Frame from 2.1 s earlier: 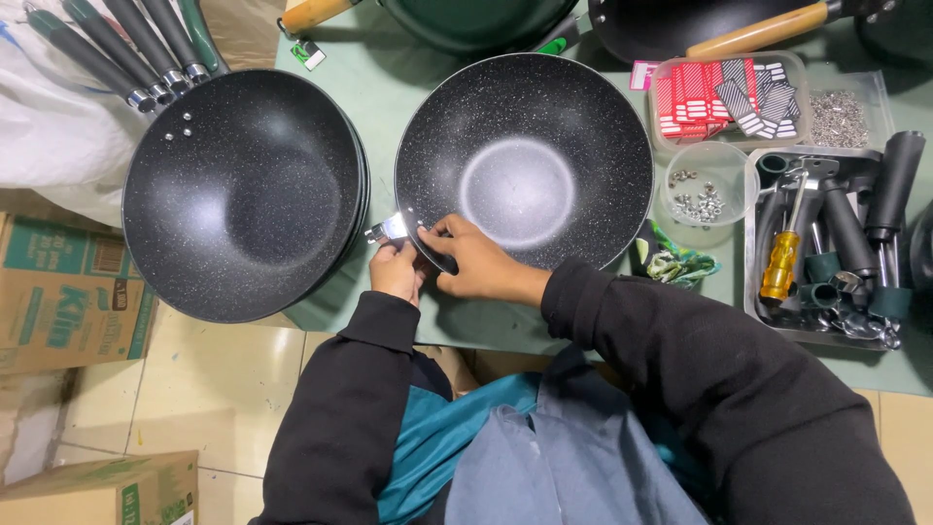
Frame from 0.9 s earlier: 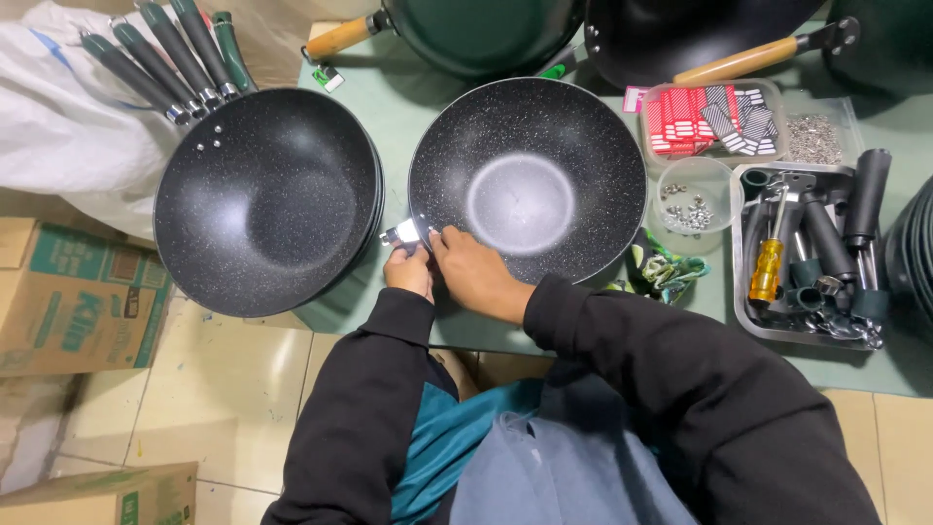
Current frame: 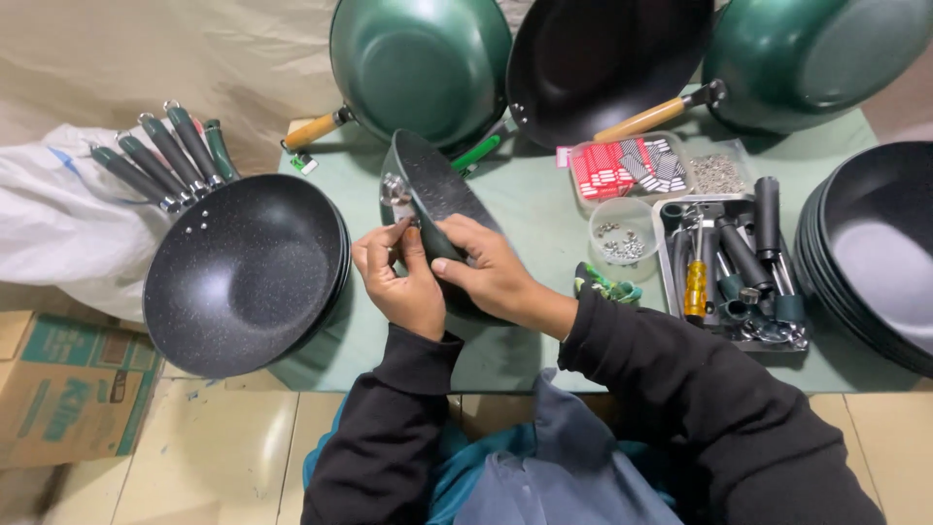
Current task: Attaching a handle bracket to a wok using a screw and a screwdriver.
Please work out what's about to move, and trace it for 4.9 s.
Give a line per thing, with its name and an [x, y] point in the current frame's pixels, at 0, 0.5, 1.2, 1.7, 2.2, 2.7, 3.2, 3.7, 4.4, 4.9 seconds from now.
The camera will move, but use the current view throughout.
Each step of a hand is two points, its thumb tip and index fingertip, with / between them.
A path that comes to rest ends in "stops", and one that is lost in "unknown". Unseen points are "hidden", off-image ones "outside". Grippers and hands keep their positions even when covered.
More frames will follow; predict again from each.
speckled black wok with green outside: [442, 204] [461, 219] [471, 235] [471, 228] [468, 227] [468, 226] [468, 228] [467, 226] [467, 225] [463, 219]
metal handle bracket: [397, 197] [521, 118] [572, 180] [568, 174] [567, 173] stops
left hand: [413, 226]/[408, 223] [504, 160]/[502, 162] [543, 205]/[542, 210] [543, 205]/[541, 205] [548, 206]/[541, 202] [551, 205]/[541, 201] [548, 204]/[539, 202] stops
right hand: [433, 260]/[417, 231] [520, 197]/[510, 171] [547, 240]/[542, 217] [548, 234]/[545, 211] [545, 235]/[543, 215] [546, 235]/[542, 211] stops

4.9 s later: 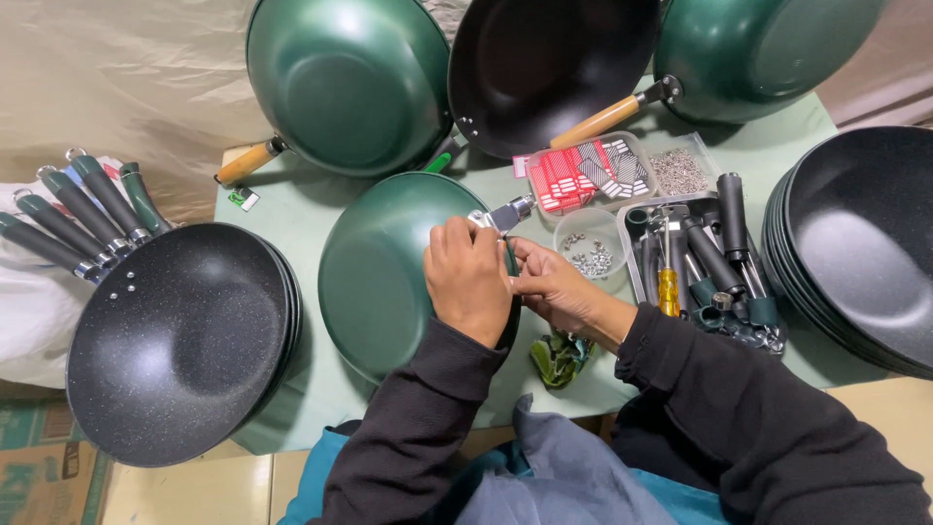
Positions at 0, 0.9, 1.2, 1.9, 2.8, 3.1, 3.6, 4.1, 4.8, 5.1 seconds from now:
speckled black wok with green outside: [408, 274] [402, 252] [393, 241] [387, 290] [451, 291] [447, 283] [450, 287] stops
metal handle bracket: [506, 216] [508, 214] [511, 219] [518, 281] [586, 279] [582, 271] [578, 264] [578, 264] hidden hidden
yellow-handled screwdriver: [668, 281] [668, 281] [668, 281] [668, 281] [668, 281] [668, 281] [674, 309] [645, 243] [493, 271] [470, 278]
left hand: [494, 244]/[489, 246] [495, 245]/[490, 250] [493, 240]/[492, 260] [495, 301]/[478, 263] [560, 304]/[552, 293] [575, 298]/[552, 285] [561, 330]/[537, 312] [562, 334]/[549, 320] [493, 292]/[490, 266] [465, 288]/[459, 277]
right hand: [498, 284]/[490, 252] [501, 282]/[489, 239] [501, 285]/[496, 249] [519, 286]/[503, 276] [584, 235]/[561, 226] [660, 231]/[653, 226] [653, 286]/[676, 257] [635, 237]/[641, 220] [545, 233]/[546, 221] [549, 246]/[550, 240]

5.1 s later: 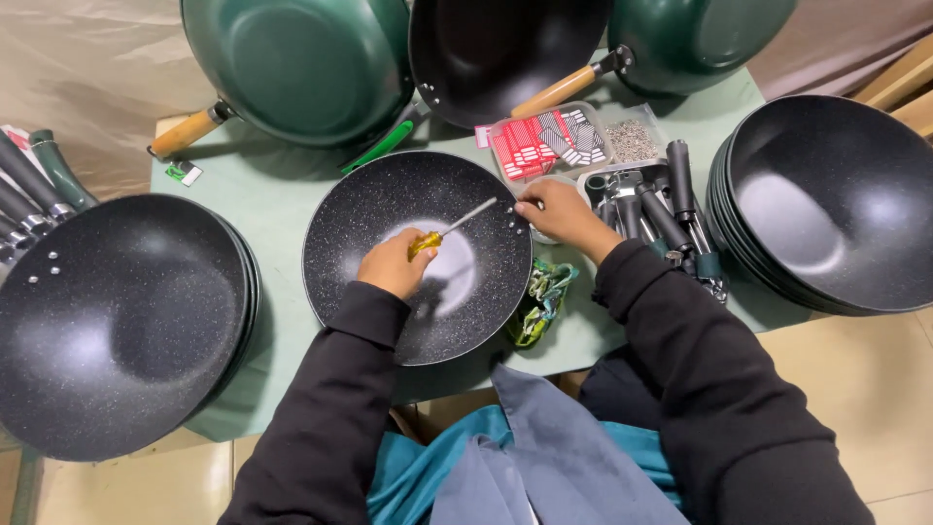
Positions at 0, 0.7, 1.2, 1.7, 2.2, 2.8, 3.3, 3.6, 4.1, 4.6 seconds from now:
right hand: [515, 206]/[516, 201] [521, 222]/[528, 221] stops

